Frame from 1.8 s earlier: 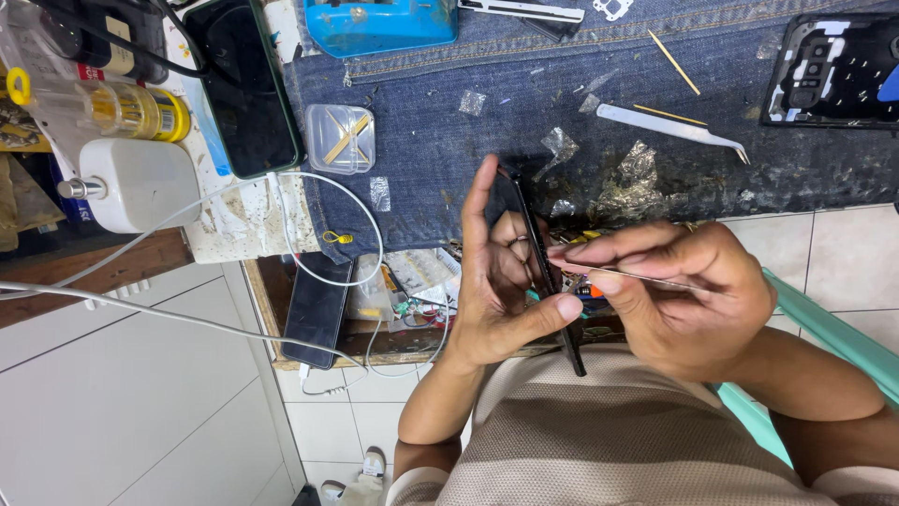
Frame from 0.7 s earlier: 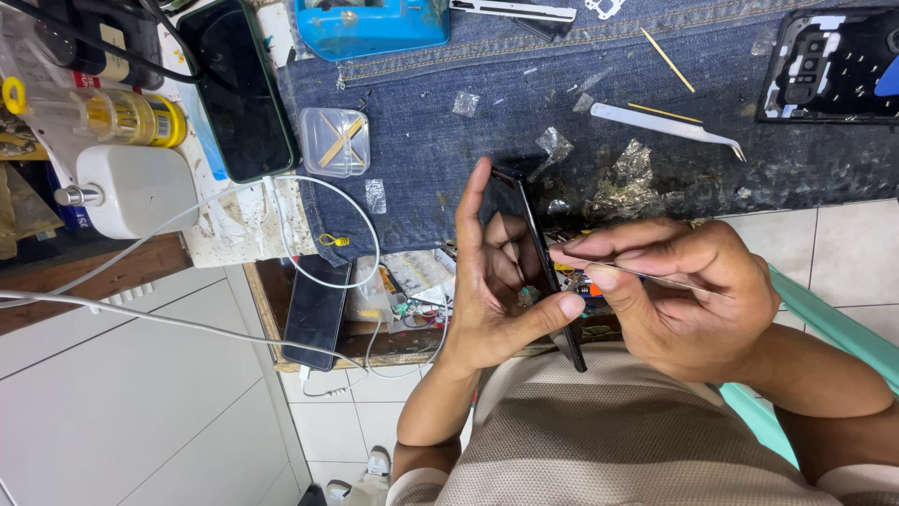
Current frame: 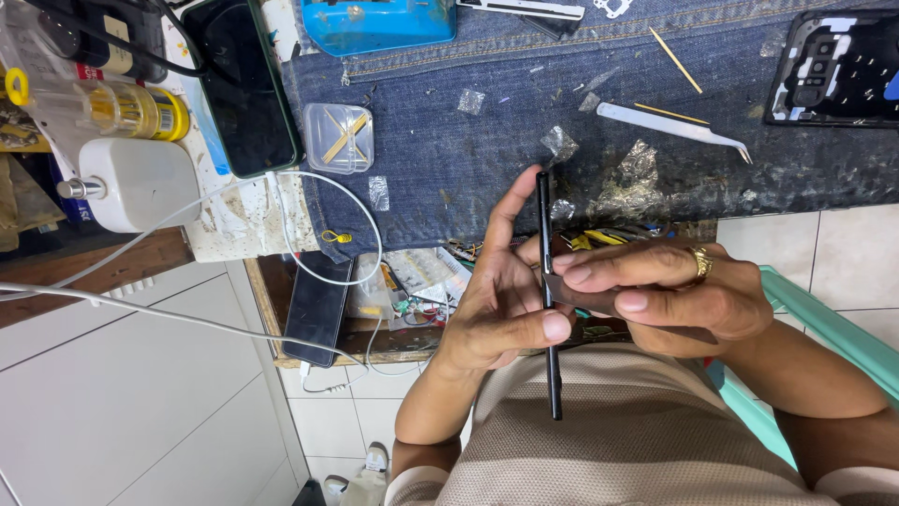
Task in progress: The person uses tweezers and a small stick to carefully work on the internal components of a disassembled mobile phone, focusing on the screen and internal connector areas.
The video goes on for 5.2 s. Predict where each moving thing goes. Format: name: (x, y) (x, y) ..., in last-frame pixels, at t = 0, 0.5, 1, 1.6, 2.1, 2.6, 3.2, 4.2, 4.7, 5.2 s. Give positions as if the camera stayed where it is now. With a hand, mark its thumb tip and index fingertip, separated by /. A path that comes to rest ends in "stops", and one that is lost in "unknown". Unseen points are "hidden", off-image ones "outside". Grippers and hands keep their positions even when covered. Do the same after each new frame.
black phone with exposed internals: (549, 292) (548, 294) (551, 285) (568, 212) (523, 174) (533, 176) (523, 232) (515, 249) (539, 237) (479, 222)
flat metal cutter blade: (615, 305) (608, 297) (612, 278) (676, 193) (671, 139) (661, 112) (655, 101) (644, 122) stops
left hand: (561, 324)/(528, 175) (561, 326)/(529, 175) (566, 309)/(533, 174) (604, 225)/(523, 113) (583, 207)/(468, 66) (583, 211)/(474, 77) (579, 262)/(422, 146) (555, 270)/(399, 195) (563, 278)/(446, 205) (489, 262)/(400, 226)
right hand: (601, 314)/(628, 288) (603, 304)/(626, 289) (601, 275)/(637, 266) (647, 186)/(686, 173) (644, 158)/(679, 97) (589, 185)/(581, 174) (586, 173)/(592, 163) (596, 201)/(605, 162) (618, 266)/(613, 241) (624, 318)/(611, 298)

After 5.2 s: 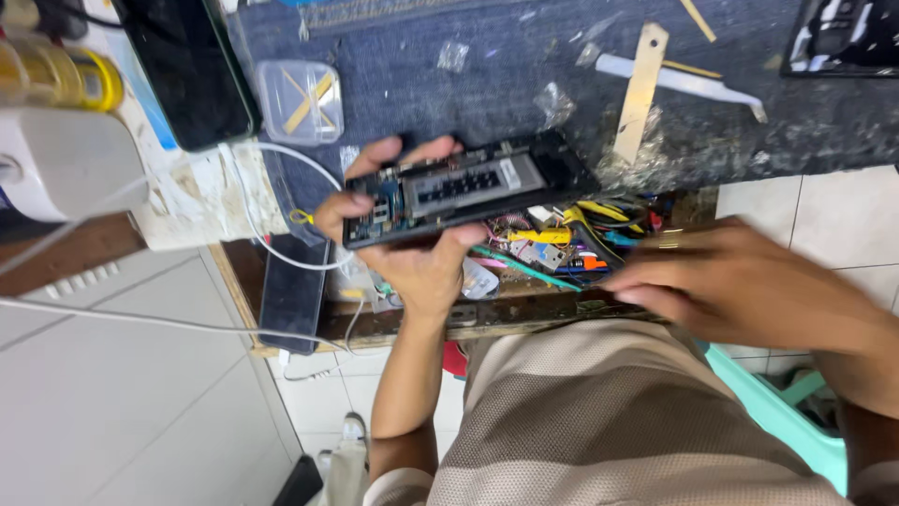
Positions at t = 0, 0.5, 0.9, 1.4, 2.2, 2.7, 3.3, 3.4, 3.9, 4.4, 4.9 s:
black phone with exposed internals: (466, 188) (462, 176) (431, 188) (430, 190) (438, 187) (430, 188) (428, 188) (432, 188) (414, 189) stops
teal toothbrush: (527, 270) (510, 214) (506, 215) (515, 204) (531, 216) (542, 216) (549, 229) (573, 239) stops
yellow-handled screwdriver: (542, 236) (542, 236) hidden hidden (538, 233) (538, 241) (538, 241) (538, 241) (513, 221) (514, 229) (515, 238)
pink plastic pry tool: (487, 261) (487, 261) (487, 261) (487, 261) (487, 261) (487, 261) (487, 261) (487, 261) (485, 253) (486, 293) (486, 293)
left hand: (479, 236)/(371, 195) (484, 209)/(379, 195) (479, 205)/(374, 193) (475, 204)/(374, 194) (471, 200)/(371, 194) (466, 199)/(365, 196) (464, 196)/(362, 196) (464, 197)/(363, 197) (464, 198)/(367, 195) (469, 196)/(370, 191) (475, 196)/(361, 183)
right hand: (625, 294)/(610, 272) (555, 245)/(539, 224) (551, 246)/(533, 215) (554, 233)/(536, 200) (573, 225)/(565, 200) (577, 209)/(581, 196) (611, 258)/(590, 219) (567, 270)/(547, 242) (530, 244)/(522, 234) (509, 244)/(504, 234) (550, 254)/(545, 240)

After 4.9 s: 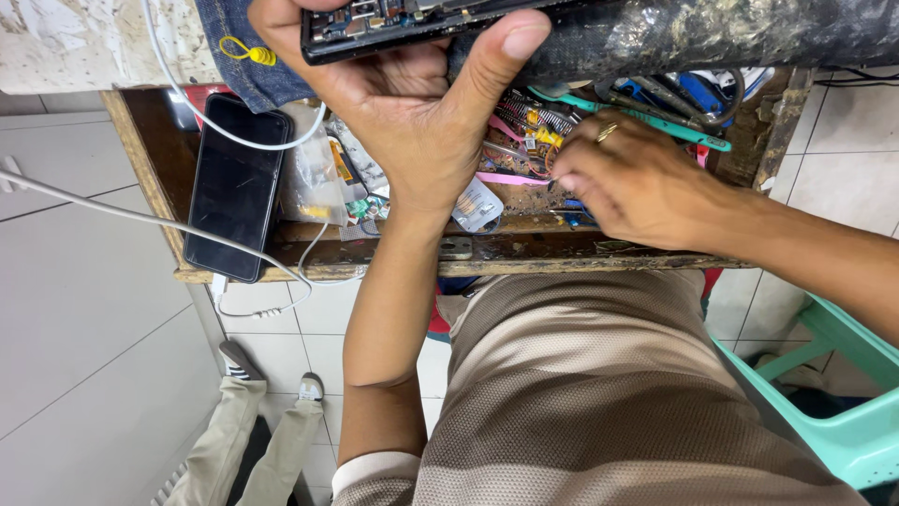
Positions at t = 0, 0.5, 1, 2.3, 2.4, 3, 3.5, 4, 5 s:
black phone with exposed internals: (428, 18) hidden hidden (431, 22) (429, 21) (431, 19) (427, 23) (423, 23) (485, 7)
right hand: (570, 186)/(565, 169) (572, 190)/(567, 166) (565, 166)/(556, 156) (582, 161)/(572, 138) (585, 165)/(573, 135) (551, 184)/(540, 163) (544, 171)/(535, 148) (550, 163)/(533, 147) (639, 167)/(643, 160)

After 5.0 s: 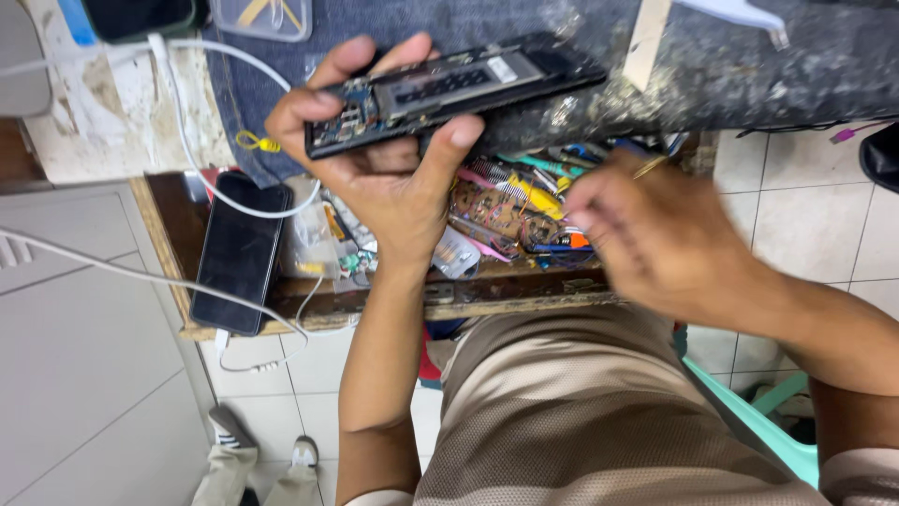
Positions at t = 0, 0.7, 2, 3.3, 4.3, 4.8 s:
black phone with exposed internals: (449, 93) (500, 91) (523, 74) (528, 73) (531, 73) (543, 73)
left hand: (470, 123)/(343, 108) (532, 133)/(367, 90) (555, 100)/(410, 77) (557, 102)/(412, 79) (563, 107)/(413, 83) (565, 106)/(420, 83)
right hand: (586, 205)/(587, 200) outside (578, 90)/(626, 62) (565, 108)/(623, 56) (568, 126)/(641, 61) (576, 125)/(649, 75)

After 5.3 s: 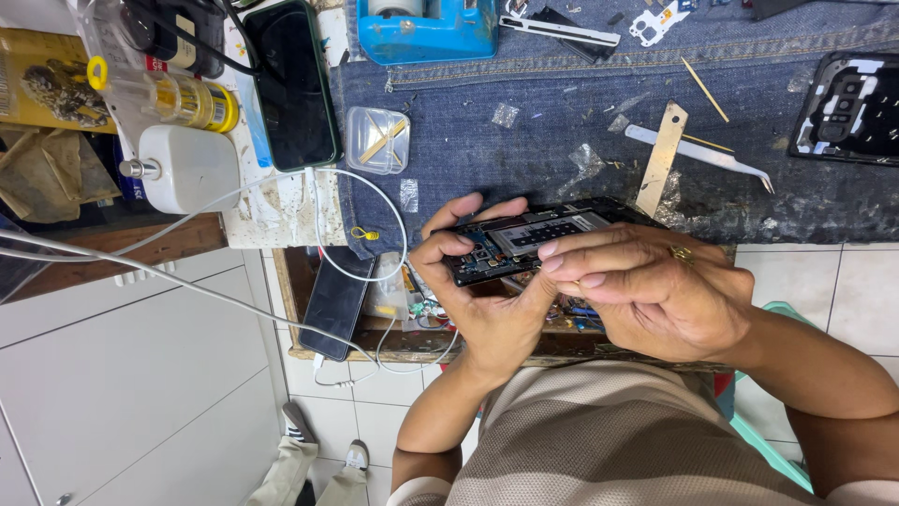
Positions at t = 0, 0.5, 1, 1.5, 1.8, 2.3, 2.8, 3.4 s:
short thin wooden stick: (576, 284) (576, 284) (583, 283) (584, 287) (583, 284) (586, 283) (600, 279) (604, 273)
left hand: (564, 260)/(470, 241) (570, 257)/(474, 242) (577, 261)/(478, 243) stops
right hand: (559, 295)/(590, 275) (567, 279)/(594, 272) (575, 268)/(604, 273) (581, 271)/(605, 277) (580, 280)/(606, 278) (582, 281)/(609, 276) (589, 269)/(622, 270) (591, 276)/(625, 266)

